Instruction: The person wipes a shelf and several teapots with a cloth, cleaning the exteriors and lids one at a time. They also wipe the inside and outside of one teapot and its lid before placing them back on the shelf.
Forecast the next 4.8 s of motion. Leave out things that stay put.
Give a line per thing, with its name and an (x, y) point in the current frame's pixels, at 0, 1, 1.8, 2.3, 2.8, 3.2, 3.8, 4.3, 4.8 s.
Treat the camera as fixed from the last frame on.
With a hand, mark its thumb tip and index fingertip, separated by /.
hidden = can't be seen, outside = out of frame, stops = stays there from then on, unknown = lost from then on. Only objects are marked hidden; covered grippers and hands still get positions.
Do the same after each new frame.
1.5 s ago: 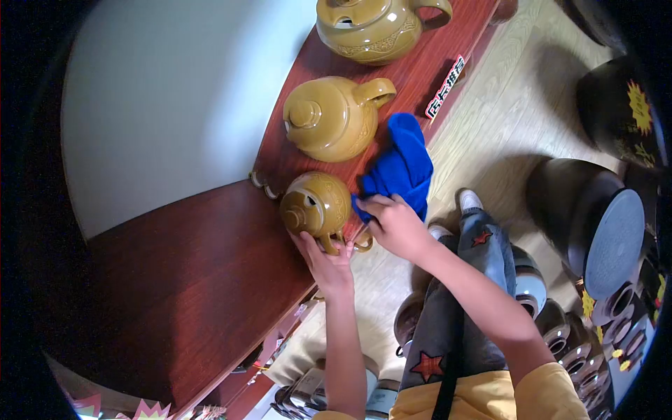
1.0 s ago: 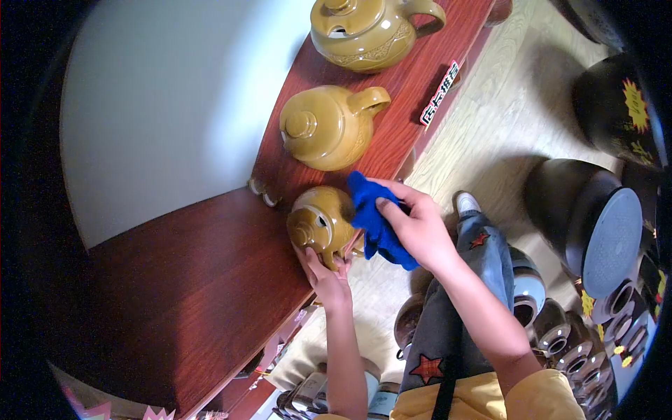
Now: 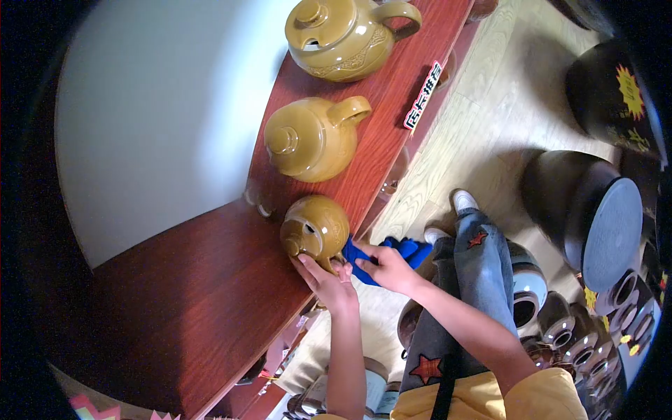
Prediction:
blue cloth: (391, 254) (387, 259) (419, 193) (421, 222) (380, 273) (416, 246) (402, 257) (391, 315) (357, 346)
left hand: (301, 255)/(296, 251) (302, 258)/(298, 255) (307, 255)/(300, 252) (317, 267)/(304, 254) (414, 294)/(383, 274) (358, 331)/(339, 312) (369, 303)/(340, 273) (365, 334)/(364, 295) (361, 351)/(357, 308)
right hand: (360, 259)/(353, 237) (360, 256)/(353, 236) (418, 182)/(406, 166) (414, 213)/(401, 195) (395, 314)/(359, 291) (459, 254)/(470, 172) (430, 293)/(417, 243) (408, 342)/(406, 309) (325, 260)/(339, 248)

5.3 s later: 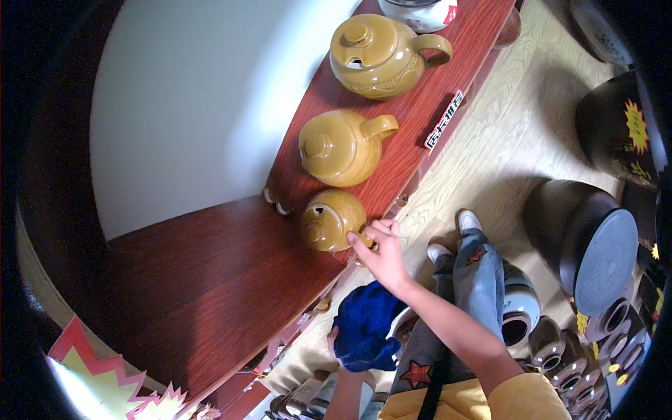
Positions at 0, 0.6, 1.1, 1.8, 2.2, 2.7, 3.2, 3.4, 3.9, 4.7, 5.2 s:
blue cloth: (368, 327) (376, 307) (377, 303) (380, 308) (383, 301) (387, 299) (380, 302) (380, 302) (379, 309) (487, 318) hidden
small mustard-yellow teapot: (336, 219) (344, 224) (341, 223) (340, 216) (340, 216) (340, 216) (340, 216) (340, 216) (341, 222) (564, 298) hidden
small mustard-yellow teapot lid: (320, 227) (330, 231) (327, 231) (318, 225) (363, 202) (404, 169) (399, 163) stops
left hand: (388, 329)/(378, 298) (343, 309)/(367, 280) (344, 305)/(362, 281) (352, 307)/(368, 284) (350, 303)/(370, 278) (356, 302)/(371, 279) (348, 305)/(365, 283) (349, 304)/(366, 282) (344, 314)/(365, 292) (493, 340)/(468, 312) unknown
right hand: (352, 236)/(364, 243) (362, 216)/(380, 232) (355, 214)/(372, 226) (323, 246)/(317, 225) (368, 224)/(374, 197) (400, 179)/(411, 161) (400, 179)/(407, 155) (386, 200)/(391, 186) (346, 223)/(372, 229) (565, 256)/(571, 288) unknown

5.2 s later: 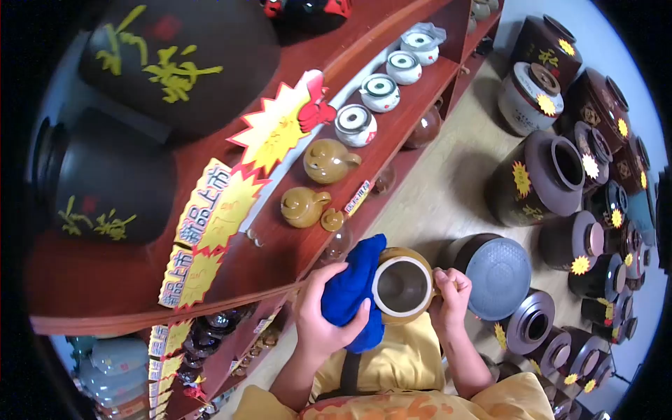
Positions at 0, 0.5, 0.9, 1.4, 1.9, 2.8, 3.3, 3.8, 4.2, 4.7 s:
blue cloth: (354, 292) (332, 333) (310, 338) (238, 329) (252, 318) (292, 345) (295, 330) (267, 351) (243, 364) (321, 302)
small mustard-yellow teapot: (403, 285) (419, 318) (398, 305) (357, 346) (329, 366) (372, 264) (413, 271) (355, 293) (337, 310) (391, 288)
left hand: (366, 300)/(345, 269) (341, 265)/(355, 245) (313, 277)/(350, 257) (248, 266)/(286, 230) (294, 273)/(307, 231) (341, 362)/(312, 324) (285, 293)/(307, 263) (300, 327)/(266, 292) (318, 348)/(260, 315) (313, 285)/(304, 275)
right hand: (435, 275)/(447, 294) (471, 266)/(471, 275) (464, 250)/(458, 259) (426, 259)/(456, 280) (383, 277)/(417, 289) (436, 219)/(434, 229) (467, 221)/(438, 216) (449, 251)/(446, 274) (417, 275)/(435, 310) (453, 266)/(467, 292)

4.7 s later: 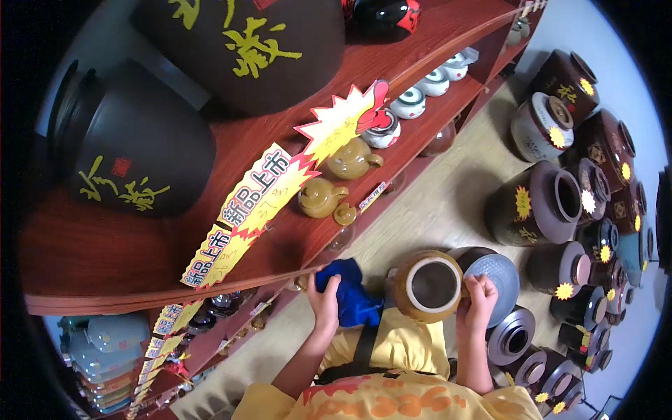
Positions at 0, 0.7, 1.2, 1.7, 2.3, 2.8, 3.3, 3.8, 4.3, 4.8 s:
blue cloth: (349, 293) (301, 219) (296, 232) (302, 238) (302, 238) (302, 238) (303, 231) (297, 225) (281, 225) (294, 251)
small mustard-yellow teapot: (427, 286) (397, 283) (371, 281) (367, 274) (363, 283) (364, 279) (360, 279) (363, 281) (358, 274) (365, 278)
small ceramic spoon: hidden (272, 221) (272, 221) (264, 223) (274, 204) hidden hidden hidden hidden hidden
left hand: (336, 275)/(326, 266) (305, 223)/(287, 212) (306, 242)/(294, 228) (271, 224)/(265, 233) (276, 214)/(275, 216) (292, 204)/(285, 200) (307, 238)/(288, 231) (297, 234)/(281, 223) (279, 217)/(271, 198) (292, 242)/(276, 230)
right hand: (469, 273)/(478, 296) (423, 276)/(432, 283) (394, 273)/(402, 281) (390, 268)/(399, 273) (382, 278)/(395, 285) (383, 274)/(394, 281) (378, 274)/(391, 284) (381, 277)/(393, 286) (376, 270)/(389, 279) (382, 274)/(396, 283)

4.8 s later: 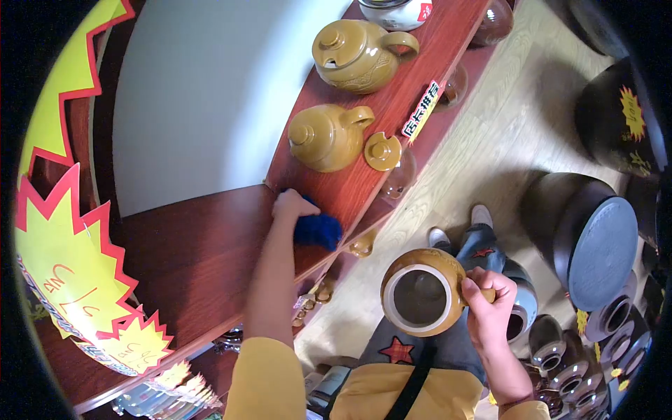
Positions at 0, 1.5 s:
blue cloth: (317, 228) (309, 191)
small mustard-yellow teapot: (424, 292) (398, 304)
left hand: (314, 214)/(292, 199) (280, 181)/(284, 194)
right hand: (458, 282)/(485, 300) (424, 300)/(453, 312)

